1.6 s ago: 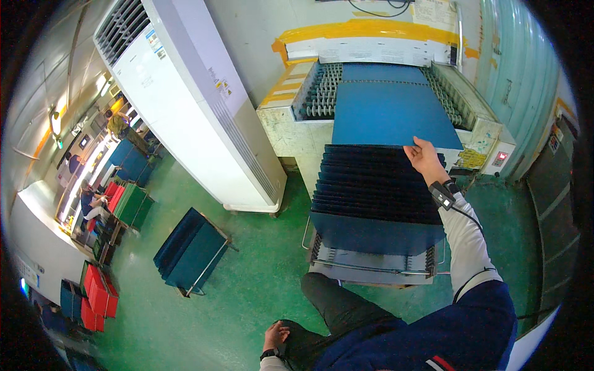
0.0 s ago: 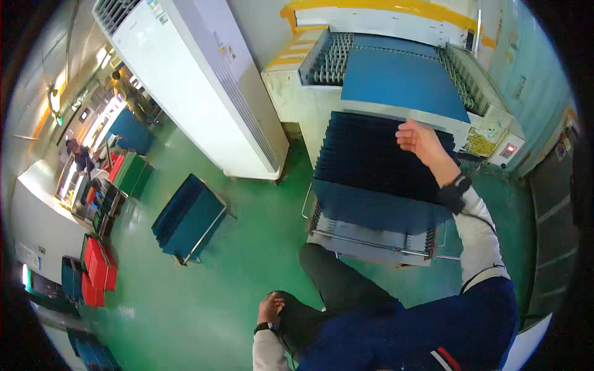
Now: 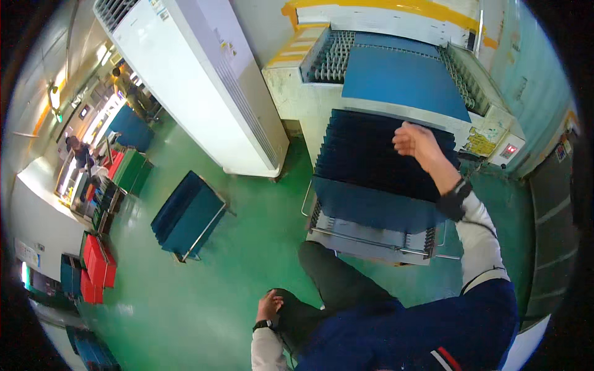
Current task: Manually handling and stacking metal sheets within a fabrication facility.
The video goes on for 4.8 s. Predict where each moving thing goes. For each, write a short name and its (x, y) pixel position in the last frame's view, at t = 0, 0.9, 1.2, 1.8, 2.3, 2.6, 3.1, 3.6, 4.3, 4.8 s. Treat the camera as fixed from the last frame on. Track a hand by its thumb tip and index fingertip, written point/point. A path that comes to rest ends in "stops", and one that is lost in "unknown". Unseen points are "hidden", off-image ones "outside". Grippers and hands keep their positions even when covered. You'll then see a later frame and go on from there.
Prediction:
right hand: (408, 125)/(402, 133) (376, 204)/(376, 196) (383, 206)/(384, 198) (384, 200)/(384, 186) (383, 199)/(385, 184) unknown

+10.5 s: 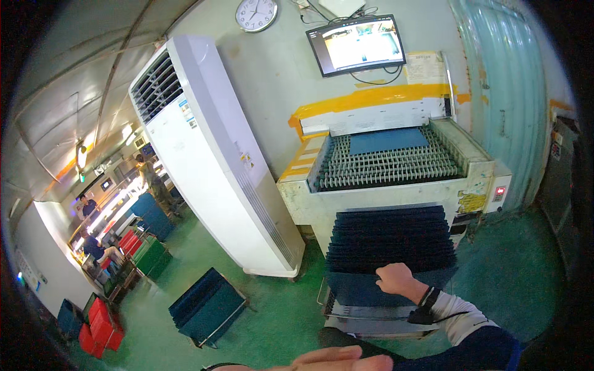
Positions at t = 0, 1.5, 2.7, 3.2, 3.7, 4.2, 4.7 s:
left hand: outside/(343, 368) outside unknown

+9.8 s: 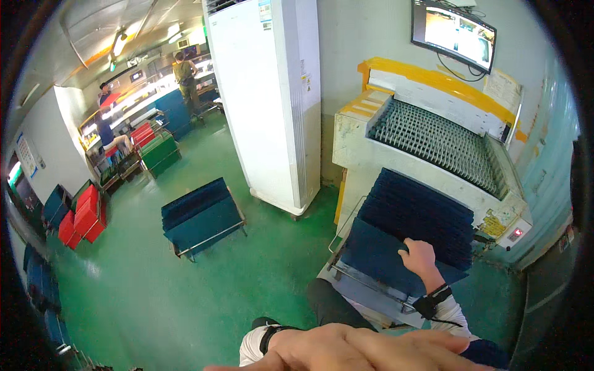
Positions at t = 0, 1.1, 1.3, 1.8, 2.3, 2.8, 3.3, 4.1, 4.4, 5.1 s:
blue metal sheet: (394, 261) (394, 261) (394, 261) (394, 261) (394, 261) (382, 259) (382, 263) (444, 163) (456, 156) (447, 139)
left hand: (263, 367)/outside (372, 330)/(502, 270) (386, 297)/(502, 253) (388, 267)/(477, 270) (422, 325)/(443, 319) (370, 319)/(377, 312) (256, 318)/(261, 317) (258, 317)/(262, 315) (254, 318)/(258, 318) (259, 321)/(265, 322)
right hand: (403, 252)/(410, 247) (402, 251)/(405, 241) (406, 249)/(409, 236) (405, 249)/(409, 237) (406, 250)/(409, 237) (405, 248)/(408, 236) (403, 246)/(408, 236) (502, 170)/(496, 168) (475, 175)/(474, 175) (443, 156)/(444, 157)

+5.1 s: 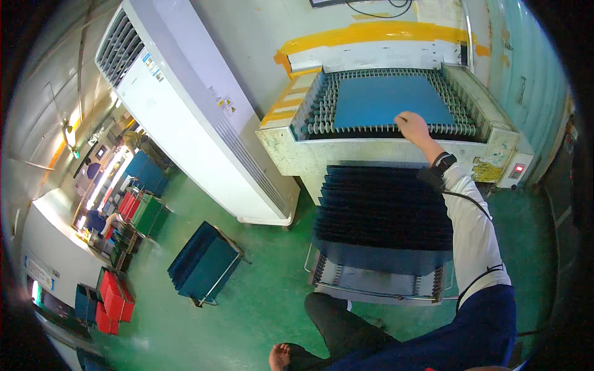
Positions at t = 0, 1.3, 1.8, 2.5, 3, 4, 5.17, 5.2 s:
blue metal sheet: (392, 100) (385, 86) stops
blue metal sheet: (381, 258) (381, 258) (381, 258) (381, 258) (377, 258) (374, 132) (401, 128) (401, 128)
right hand: (396, 120)/(398, 120) (388, 117)/(394, 105) (386, 242)/(372, 213) (383, 284)/(372, 265) (375, 253)/(377, 246) (452, 132)/(447, 128) (425, 157)/(425, 160) (424, 157)/(425, 160)

